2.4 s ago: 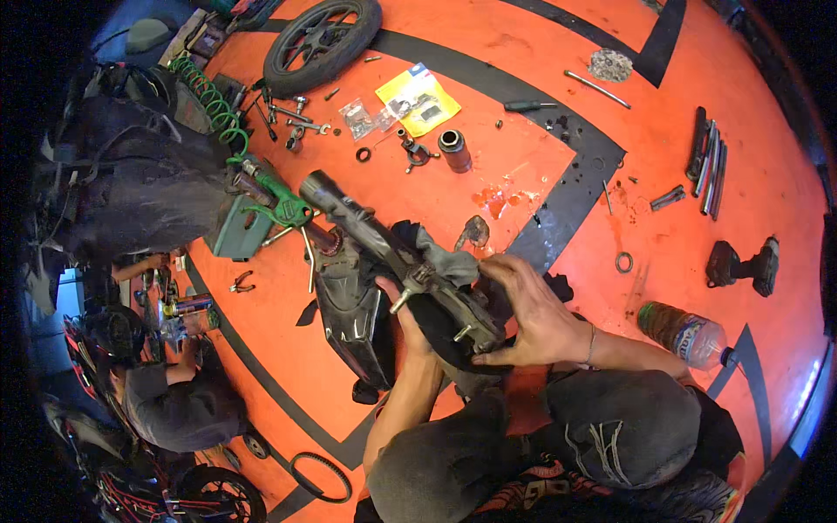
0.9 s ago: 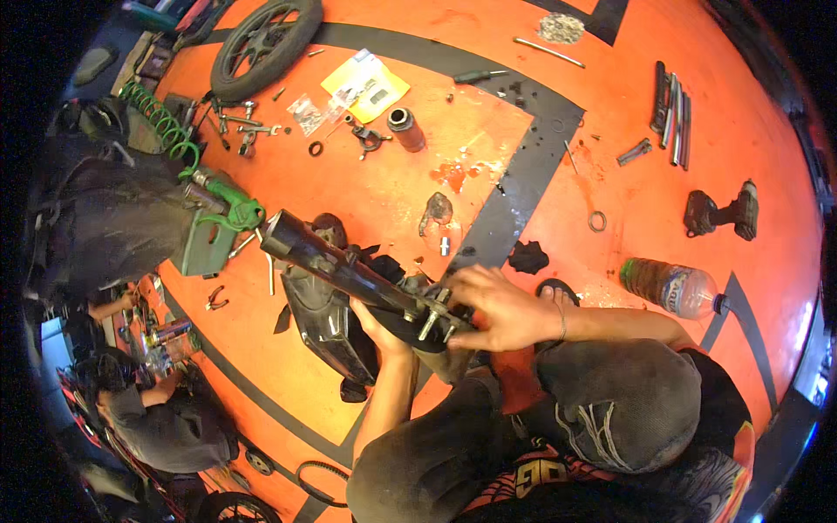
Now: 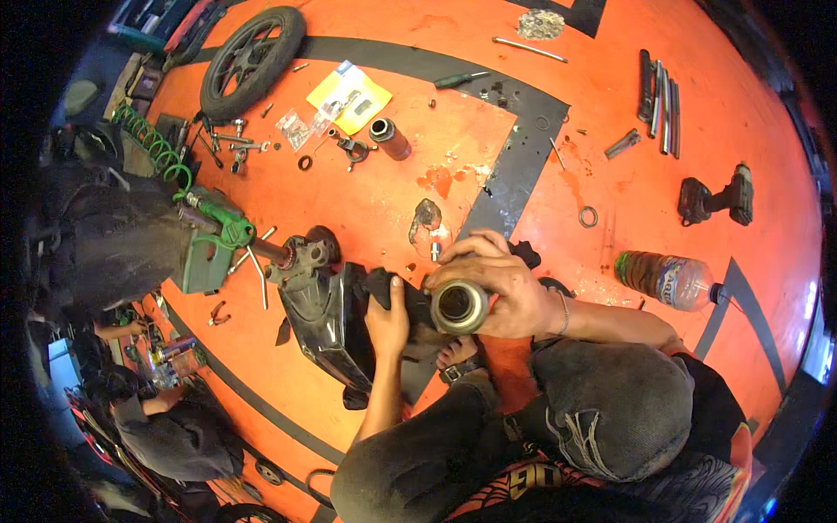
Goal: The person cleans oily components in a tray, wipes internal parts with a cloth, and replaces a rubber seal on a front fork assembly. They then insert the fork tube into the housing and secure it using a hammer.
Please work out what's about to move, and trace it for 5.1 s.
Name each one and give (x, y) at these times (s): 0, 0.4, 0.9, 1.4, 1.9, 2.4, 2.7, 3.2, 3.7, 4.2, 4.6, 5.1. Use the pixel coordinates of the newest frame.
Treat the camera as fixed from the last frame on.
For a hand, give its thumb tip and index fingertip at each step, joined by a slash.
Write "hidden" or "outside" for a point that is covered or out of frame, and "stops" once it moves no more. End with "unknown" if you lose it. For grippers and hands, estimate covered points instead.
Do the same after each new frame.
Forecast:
dark fork outer tube: (456, 303) (459, 264) (443, 280) (452, 267) (486, 250) (483, 243) (476, 247) (464, 250) stops
black and grey rag: (403, 301) (386, 287) (394, 263) (394, 263) (394, 263) (394, 263) (394, 263) (416, 281) (480, 310) (476, 334) stops
thin metal washer ring: (541, 123) (541, 123) (541, 123) hidden hidden hidden hidden (507, 335) (489, 315) (472, 328) stops
left hand: (396, 279)/(392, 285) (399, 291)/(367, 301) (469, 290)/(444, 246) (474, 282)/(454, 242) (518, 270)/(494, 226) (522, 267)/(492, 211) (513, 277)/(466, 206) (425, 304)/(408, 289) (482, 327)/(476, 327) (476, 324)/(476, 326) (475, 329)/(470, 317) (471, 332)/(468, 317)
right hand: (452, 325)/(440, 285) (458, 282)/(452, 236) (466, 293)/(444, 245) (544, 133)/(546, 125) (564, 126)/(570, 120) (547, 197)/(549, 197) (537, 232)/(539, 233) (518, 325)/(517, 321) (493, 316)/(496, 315) (491, 331)/(482, 313) (495, 339)/(492, 328) (488, 338)/(480, 332)

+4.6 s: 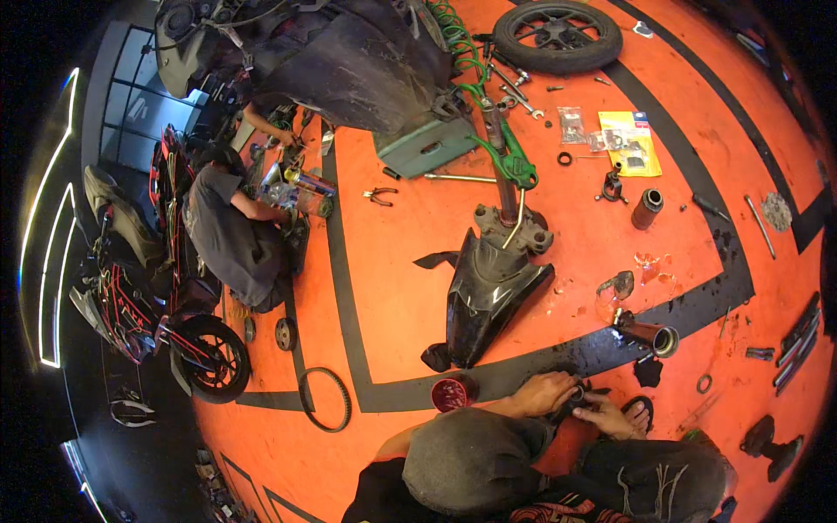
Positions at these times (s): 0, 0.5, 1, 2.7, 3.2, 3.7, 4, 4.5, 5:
dark fork outer tube: (646, 336) (646, 336) (646, 336) (646, 336) (646, 336) (642, 335) (644, 337) (637, 332) (623, 320)
black and grey rag: (572, 400) (573, 400) (572, 398) (585, 292) stops
thin metal washer ring: (578, 394) (579, 395) (582, 389) hidden (713, 335) (710, 333) hidden hidden hidden
left hand: (573, 392)/(576, 380) (568, 391)/(577, 380) (571, 398)/(584, 377) (632, 369)/(633, 341) (636, 365)/(656, 306) (633, 356)/(651, 315) (629, 349)/(651, 315) (628, 348)/(644, 312) (623, 343)/(626, 301)
right hand: (575, 410)/(576, 400) (574, 406)/(571, 397) (580, 399)/(576, 392) (621, 400)/(632, 375) (654, 370)/(658, 352) (653, 373)/(656, 360) (645, 374)/(652, 360) (643, 373)/(649, 365) (622, 354)/(636, 337)

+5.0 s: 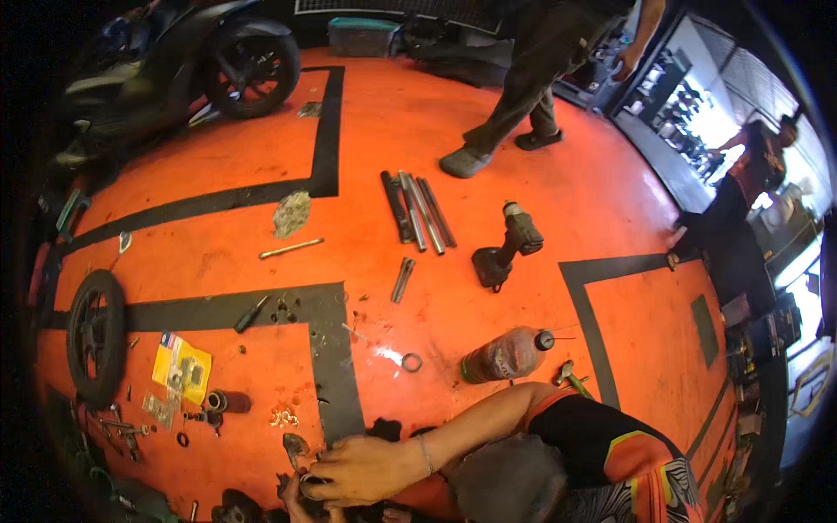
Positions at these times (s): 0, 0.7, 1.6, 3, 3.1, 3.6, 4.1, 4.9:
dark fork outer tube: (311, 486) (327, 473) (314, 458) (339, 371) (342, 368) (339, 371) stops
clear plastic seal bag with red label: (174, 390) (174, 390) (174, 390) (174, 390) (174, 390) (174, 390) (174, 390) (167, 371)
left hand: (332, 492)/(296, 476) (349, 479)/(310, 462) (368, 471)/(310, 442) (351, 484)/(328, 475) (349, 484)/(326, 476) (309, 466)/(287, 459) (156, 404)/(159, 407) (171, 384)/(171, 387)
right hand: (337, 504)/(324, 487) (356, 490)/(343, 477) (353, 475)/(324, 457) (340, 381)/(337, 354) (344, 383)/(339, 357) (353, 393)/(340, 331) (444, 418)/(441, 367) (449, 434)/(448, 425)

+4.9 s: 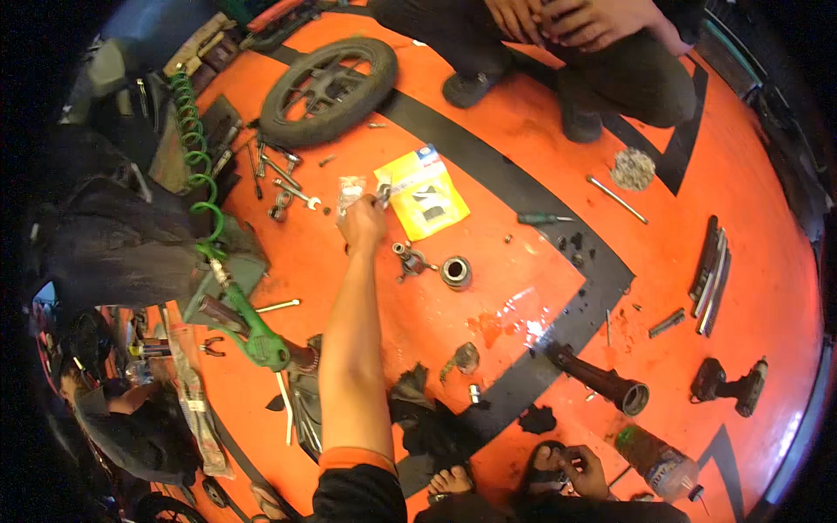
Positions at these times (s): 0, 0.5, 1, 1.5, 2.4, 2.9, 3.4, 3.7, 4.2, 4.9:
clear plastic seal bag with red label: (391, 188) (545, 422) (478, 444) (484, 472) (492, 456) (495, 464) (501, 456) (496, 464) (499, 471) (517, 471)
left hand: (378, 199)/(373, 200) (521, 430)/(523, 421) (478, 460)/(483, 454) (466, 462)/(465, 455) (473, 460)/(467, 437) (495, 468)/(492, 452) (501, 467)/(499, 447) (497, 469)/(496, 456) (506, 477)/(497, 470) (511, 468)/(500, 464)
right hand: (559, 464)/(564, 455) (533, 469)/(523, 454) (490, 458)/(485, 449) (489, 481)/(494, 469) (505, 459)/(504, 450) (503, 466)/(498, 454) (504, 456)/(499, 438) (502, 461)/(496, 446) (506, 465)/(501, 447) (518, 454)/(518, 450)

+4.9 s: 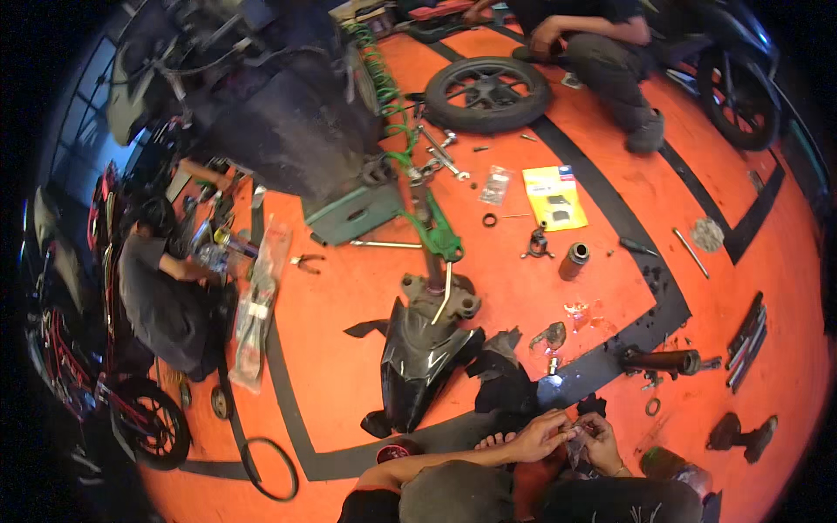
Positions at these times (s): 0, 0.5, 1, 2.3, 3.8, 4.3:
clear plastic seal bag with red label: (575, 442) (568, 455) (566, 466) (573, 465) (598, 430) (606, 431)
left hand: (575, 434)/(565, 430) (551, 448)/(547, 442) (543, 438)/(540, 435) (557, 445)/(557, 441) (568, 454)/(575, 449) (565, 468)/(575, 462)
right hand: (578, 430)/(580, 426) (560, 449)/(561, 443) (556, 436)/(557, 435) (569, 446)/(569, 444) (604, 412)/(598, 415) (617, 409)/(612, 408)

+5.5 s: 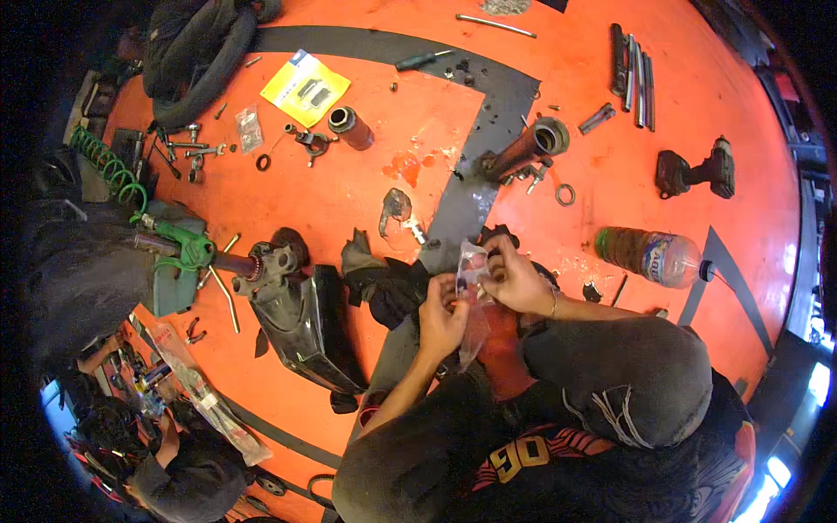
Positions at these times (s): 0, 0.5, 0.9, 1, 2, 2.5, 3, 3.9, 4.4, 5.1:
dark fork outer tube: (526, 149) (526, 149) (526, 149) (526, 149) (526, 149) (526, 149) (526, 149) (518, 156) (520, 161) (511, 161)
clear plastic seal bag with red label: (472, 294) (469, 307) (468, 295) (468, 283) (405, 189) stops
black rubber fork seal: (463, 284) (463, 288) (463, 292) (470, 275) (477, 252) (488, 258) (559, 127) hidden hidden hidden
left hand: (467, 291)/(456, 278) (463, 294)/(456, 281) (461, 292)/(457, 280) (457, 289)/(452, 278) (462, 271)/(457, 258) (481, 295)/(461, 249) (469, 298)/(439, 253) (472, 286)/(455, 249) (242, 77)/(239, 78) (292, 61)/(297, 71)
right hand: (482, 283)/(486, 251) (479, 300)/(471, 277) (476, 287)/(473, 270) (485, 270)/(484, 260) (492, 256)/(484, 239) (506, 250)/(472, 248) (553, 156)/(556, 110) (543, 163)/(541, 122) (554, 168)/(551, 124) (550, 163)/(551, 124)

